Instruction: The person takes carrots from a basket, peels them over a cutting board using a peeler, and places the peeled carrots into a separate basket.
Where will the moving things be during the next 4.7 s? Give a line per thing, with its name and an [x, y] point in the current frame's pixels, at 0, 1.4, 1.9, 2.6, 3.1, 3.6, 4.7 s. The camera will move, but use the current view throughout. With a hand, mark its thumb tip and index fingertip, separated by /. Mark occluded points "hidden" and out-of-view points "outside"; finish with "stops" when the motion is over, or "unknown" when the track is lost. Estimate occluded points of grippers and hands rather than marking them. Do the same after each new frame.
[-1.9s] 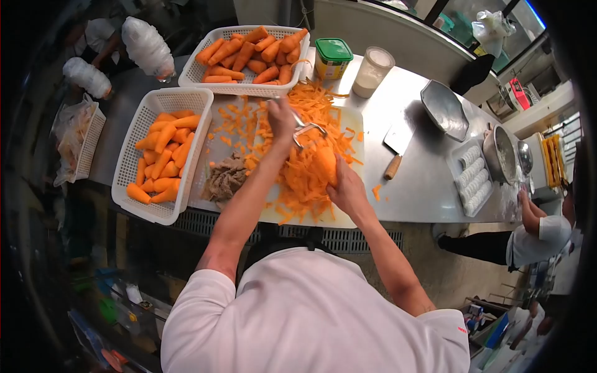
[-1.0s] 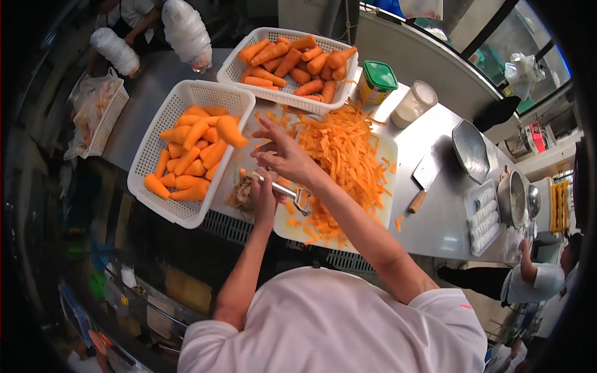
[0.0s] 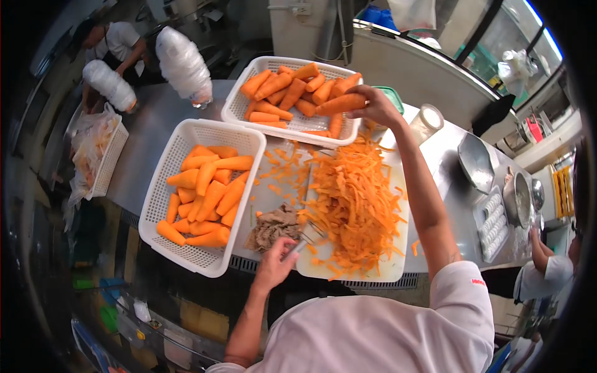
metal Y-peeler: [302, 242] [386, 214] [388, 201] [381, 245] [384, 221] [390, 199] [380, 229]
carrot: [341, 104] [389, 196] [386, 200] [391, 192] [390, 199] stops
left hand: [297, 254]/[293, 243] [386, 227]/[385, 214] [385, 219]/[387, 202] [375, 259]/[376, 245] [381, 238]/[383, 224] [388, 214]/[389, 201] [379, 244]/[379, 231]
right hand: [350, 116]/[350, 94] [410, 181]/[390, 178] [406, 181]/[387, 179] [410, 179]/[393, 174] [407, 183]/[391, 181] [406, 180]/[389, 178] [407, 182]/[388, 178]

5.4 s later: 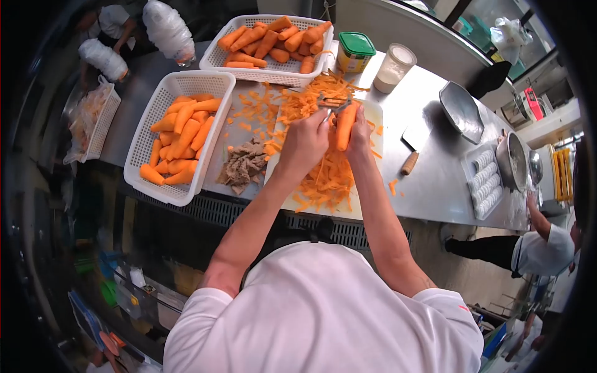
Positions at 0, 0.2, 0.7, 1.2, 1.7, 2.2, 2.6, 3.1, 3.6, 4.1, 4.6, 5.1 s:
metal Y-peeler: [331, 111] [332, 149] [333, 167] [325, 144] [323, 128] [322, 113] [327, 166] [276, 122] [323, 127] [326, 128] [328, 125] [306, 117]
carrot: [346, 125] [355, 119] [354, 121] [353, 120] [351, 121] [348, 120] [355, 118] [334, 153] [336, 158] [334, 156] [336, 159] [337, 160]
left hand: [329, 125]/[329, 115] [330, 162]/[330, 148] [327, 177]/[329, 167] [324, 163]/[326, 151] [321, 141]/[323, 130] [319, 130]/[321, 121] [316, 181]/[320, 167] [253, 91]/[262, 95] [314, 90]/[316, 98] [312, 87]/[315, 96] [320, 89]/[319, 100] [294, 86]/[300, 98]
right hand: [364, 105]/[345, 106] [376, 105]/[356, 100] [372, 105]/[354, 104] [373, 110]/[352, 106] [370, 105]/[348, 102] [364, 104]/[344, 102] [372, 109]/[351, 100] [335, 156]/[328, 145] [331, 180]/[329, 158] [335, 172]/[338, 154] [340, 173]/[345, 160] [333, 169]/[334, 151]

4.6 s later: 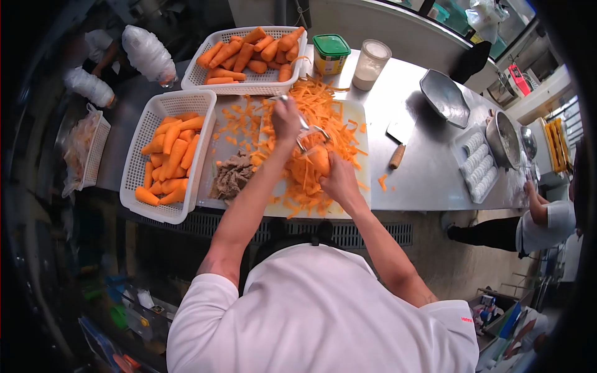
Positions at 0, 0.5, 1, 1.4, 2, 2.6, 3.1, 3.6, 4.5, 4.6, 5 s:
metal Y-peeler: [307, 130] [285, 125] [294, 123] [308, 127] [306, 134] [300, 130] [260, 151] [257, 179] [251, 127] [270, 97] [318, 146]
carrot: [320, 161] [320, 163] [322, 160] [322, 159] [322, 159] [320, 158] [322, 151] [185, 134] stops
carrot: [285, 73] [285, 73] [285, 73] [285, 73] [285, 73] [285, 73] [285, 73] [285, 73] [299, 73] [302, 94] [346, 112]
left hand: [294, 96]/[296, 106] [270, 96]/[277, 107] [270, 95]/[277, 103] [296, 94]/[297, 105] [277, 100]/[285, 107] [281, 99]/[285, 109] [241, 126]/[245, 134] [237, 173]/[239, 176] [250, 142]/[244, 124] [272, 113]/[267, 95] [315, 172]/[319, 152]
right hand: [325, 175]/[328, 162] [316, 171]/[316, 155] [322, 170]/[328, 145] [326, 174]/[330, 148] [318, 174]/[324, 152] [324, 173]/[327, 147] [316, 167]/[321, 142] [251, 90]/[251, 85] [308, 51]/[293, 59] [314, 72]/[297, 81] [365, 96]/[346, 96]

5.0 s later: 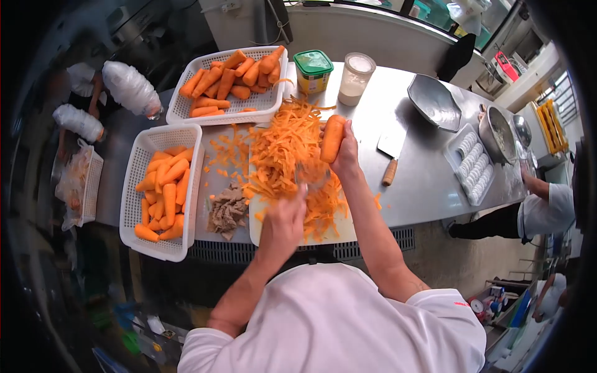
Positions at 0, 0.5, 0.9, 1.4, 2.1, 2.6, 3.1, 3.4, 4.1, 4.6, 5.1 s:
metal Y-peeler: [305, 184] [305, 153] [301, 155] [303, 162] [304, 151] [305, 174] [306, 195] [305, 190] [299, 157] [309, 200] [298, 167]
carrot: [332, 139] [323, 160] [320, 159] [321, 158] [320, 160] [325, 151] [331, 151] [328, 151] [319, 156] [327, 152] [325, 152]
left hand: [305, 210]/[307, 189] [308, 172]/[306, 151] [305, 173]/[302, 156] [307, 180]/[305, 160] [306, 169]/[303, 152] [308, 195]/[307, 176] [306, 207]/[306, 187] [306, 208]/[305, 190] [302, 177]/[299, 160] [305, 206]/[306, 187] [300, 186]/[299, 168]
right hand: [350, 120]/[331, 122] [341, 134]/[322, 136] [338, 134]/[316, 136] [334, 133]/[315, 139] [335, 134]/[315, 137] [337, 127]/[320, 131] [348, 132]/[329, 135] [343, 131]/[323, 134] [335, 134]/[313, 137] [344, 133]/[322, 134] [340, 134]/[320, 135]

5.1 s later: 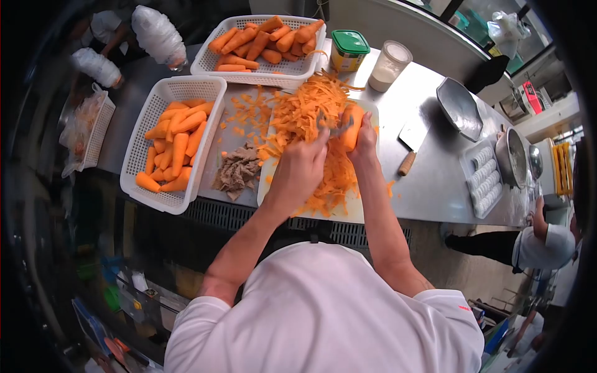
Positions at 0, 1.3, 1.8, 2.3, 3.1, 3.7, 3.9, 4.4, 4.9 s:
metal Y-peeler: [328, 131] [335, 114] [307, 159] [307, 131] [320, 133] [325, 135] [304, 118] [310, 122] [321, 131]
carrot: [352, 127] [345, 131] [367, 128] [333, 167] [333, 162] [340, 166] [337, 164] [337, 166] [346, 168]
left hand: [328, 150]/[329, 132] [335, 135]/[333, 117] [295, 178]/[297, 164] [290, 92]/[296, 96] [314, 94]/[313, 101] [315, 91]/[316, 100] [288, 85]/[291, 91] [288, 88]/[291, 95] [304, 89]/[307, 96]
right hand: [370, 112]/[350, 109] [366, 109]/[341, 108] [379, 113]/[358, 113] [328, 184]/[325, 165] [332, 179]/[338, 159] [337, 177]/[339, 153] [333, 180]/[339, 161] [337, 182]/[343, 160] [341, 181]/[343, 166]

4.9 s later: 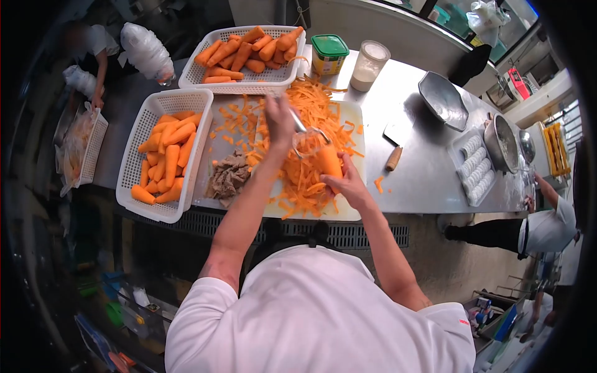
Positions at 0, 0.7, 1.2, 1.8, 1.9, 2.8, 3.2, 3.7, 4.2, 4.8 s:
metal Y-peeler: [303, 131] [303, 127] [292, 123] [291, 124] [310, 139] [239, 160] [240, 200] [246, 190] [249, 195] [295, 103]
carrot: [330, 165] [324, 163] [324, 166] [325, 165] [322, 167] [295, 165] [198, 131] [167, 110] stops
carrot: hidden hidden hidden hidden hidden hidden [211, 79] [221, 82] [228, 65] [316, 115]
left hand: [284, 93]/[287, 99] [284, 94]/[285, 101] [268, 92]/[271, 99] [263, 93]/[269, 99] [291, 98]/[294, 105] [210, 139]/[216, 143] [212, 182]/[216, 187] [234, 199]/[232, 198] [248, 205]/[243, 195] [297, 118]/[293, 105]
right hand: [326, 178]/[327, 164] [329, 179]/[335, 157] [320, 180]/[329, 157] [329, 181]/[335, 155] [328, 182]/[331, 155] [293, 184]/[287, 163] [215, 133]/[216, 108] [226, 84]/[231, 78] [237, 69]/[240, 61] [331, 88]/[314, 93]

